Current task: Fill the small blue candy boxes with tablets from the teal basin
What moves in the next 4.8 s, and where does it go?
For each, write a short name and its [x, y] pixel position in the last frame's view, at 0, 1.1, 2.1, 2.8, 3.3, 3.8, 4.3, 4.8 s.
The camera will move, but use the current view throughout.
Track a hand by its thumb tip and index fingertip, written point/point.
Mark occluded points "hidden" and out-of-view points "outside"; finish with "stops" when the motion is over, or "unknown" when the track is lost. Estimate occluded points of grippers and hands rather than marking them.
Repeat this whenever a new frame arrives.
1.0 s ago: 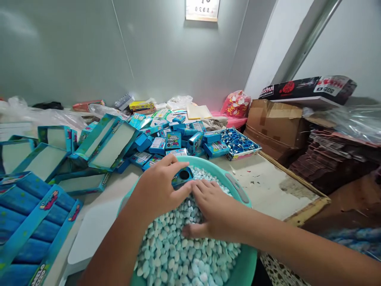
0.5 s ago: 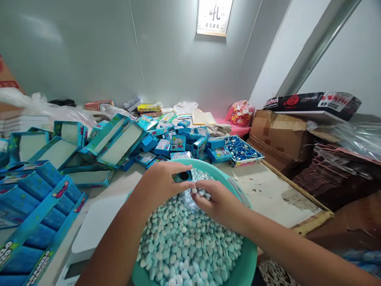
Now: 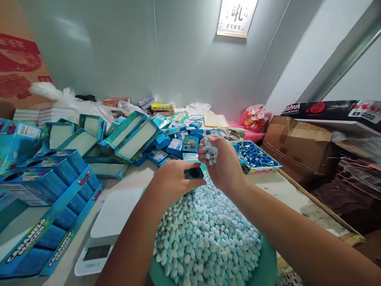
small blue candy box: [193, 172] [192, 174] hidden [180, 177] [182, 175] [185, 176] [186, 176] [183, 176]
handful of pale blue tablets: [210, 152] [197, 166] hidden hidden hidden hidden hidden hidden
right hand: [208, 141]/[206, 145] [195, 152]/[194, 151] [199, 143]/[180, 155] [191, 173]/[177, 182] [194, 169]/[185, 175] [192, 164]/[185, 162] [202, 175]/[191, 174] [200, 203]/[194, 183]

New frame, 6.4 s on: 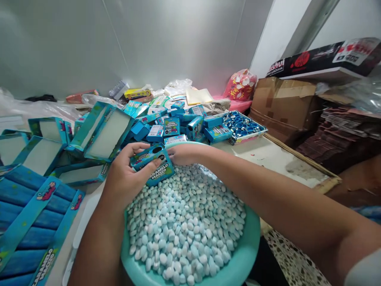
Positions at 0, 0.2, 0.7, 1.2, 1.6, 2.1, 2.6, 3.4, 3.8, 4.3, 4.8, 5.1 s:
small blue candy box: [153, 164] [153, 165] [149, 165] [145, 153] [152, 159] [156, 159] [161, 163] [163, 162] stops
handful of pale blue tablets: hidden hidden hidden hidden hidden [167, 159] [167, 136] [167, 140] [163, 151] [162, 148] hidden hidden
left hand: [160, 160]/[149, 148] [159, 159]/[149, 147] [157, 157]/[142, 144] [148, 149]/[134, 142] [157, 156]/[143, 144] [159, 160]/[156, 146] [165, 168]/[166, 151] [166, 167]/[165, 148] [166, 166]/[166, 149] [162, 165]/[163, 158] [161, 164]/[162, 160] [162, 164]/[173, 158]
right hand: [165, 162]/[166, 164] [165, 164]/[169, 168] [164, 169]/[166, 168] [164, 169]/[171, 172] [168, 211]/[169, 186] [155, 175]/[160, 176] [159, 116]/[162, 131] [161, 119]/[160, 129] [163, 119]/[165, 130] [162, 121]/[167, 136] [167, 117]/[168, 134] [164, 120]/[163, 135]

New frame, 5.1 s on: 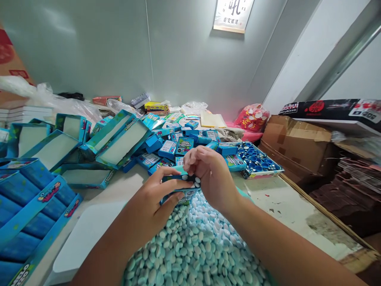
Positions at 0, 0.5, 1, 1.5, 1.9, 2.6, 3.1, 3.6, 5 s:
small blue candy box: [181, 188] [178, 188] [176, 187] [174, 185] [169, 185] [169, 184] [174, 185] [177, 192] [177, 196]
handful of pale blue tablets: hidden hidden hidden hidden hidden hidden [206, 170] [196, 170] [184, 178]
left hand: [180, 191]/[191, 186] [179, 189]/[181, 177] [178, 188]/[177, 169] [173, 181]/[168, 162] [170, 176]/[158, 158] [171, 176]/[161, 161] [176, 183]/[173, 174] [182, 196]/[184, 194] [174, 187]/[168, 187]
right hand: [197, 149]/[193, 164] [195, 164]/[160, 159] [191, 179]/[177, 171] [194, 174]/[188, 171] [181, 211]/[193, 206] [183, 220]/[204, 215] [194, 154]/[196, 168] [188, 150]/[187, 160] [187, 163]/[177, 172]

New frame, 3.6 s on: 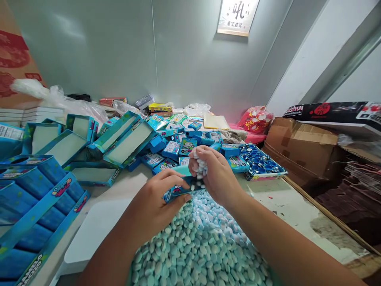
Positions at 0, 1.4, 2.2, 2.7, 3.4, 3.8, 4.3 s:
small blue candy box: [182, 189] [182, 193] [175, 195] [171, 186] [168, 185] [168, 184] [170, 187]
handful of pale blue tablets: [200, 168] [189, 175] hidden hidden hidden hidden hidden
left hand: [186, 194]/[188, 191] [179, 184]/[173, 184] [170, 173]/[161, 174] [169, 174]/[157, 176] [166, 172]/[153, 172] [155, 169]/[140, 173] [161, 170]/[146, 162]
right hand: [193, 150]/[192, 159] [192, 161]/[183, 169] [185, 177]/[178, 175] [192, 168]/[177, 172] [185, 165]/[173, 168] [193, 155]/[183, 151] [197, 150]/[184, 152]

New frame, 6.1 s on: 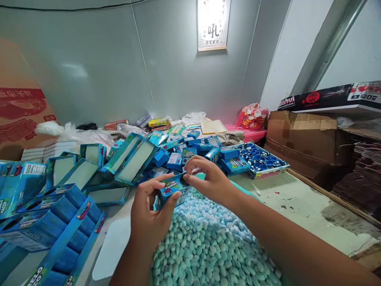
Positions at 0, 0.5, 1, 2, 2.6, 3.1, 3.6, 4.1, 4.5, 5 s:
small blue candy box: [172, 191] [127, 190] [106, 234] [107, 234] [110, 232] [169, 182] [125, 209] [117, 227] stops
left hand: [178, 194]/[164, 188] [136, 193]/[113, 205] [105, 233]/[89, 246] [81, 227]/[91, 222] [120, 235]/[108, 223] [167, 189]/[181, 187] [132, 213]/[120, 198] [98, 215]/[102, 204] [61, 213]/[84, 206] [58, 213]/[83, 208]
right hand: [184, 177]/[189, 178] [172, 189]/[173, 189] [174, 222]/[172, 222] [185, 222]/[187, 227] [175, 202]/[176, 205] [187, 173]/[181, 180] [181, 171]/[175, 184] [172, 196]/[171, 198] [174, 232]/[166, 221] [179, 248]/[170, 230]

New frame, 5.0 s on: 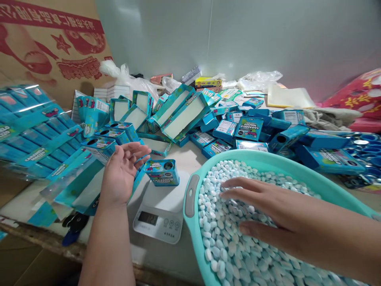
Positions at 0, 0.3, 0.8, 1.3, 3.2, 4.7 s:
small blue candy box: [163, 172] [161, 173] [195, 175] [184, 169] [167, 164] [190, 169]
left hand: [119, 142]/[138, 146] [166, 183]/[160, 155] [187, 180]/[203, 178] [177, 174]/[184, 159] [173, 170]/[157, 146] [189, 183]/[207, 178]
right hand: [238, 225]/[221, 199] [238, 224]/[219, 198] [239, 223]/[220, 201] [239, 220]/[221, 202] [241, 210]/[237, 214] [238, 205]/[236, 212]

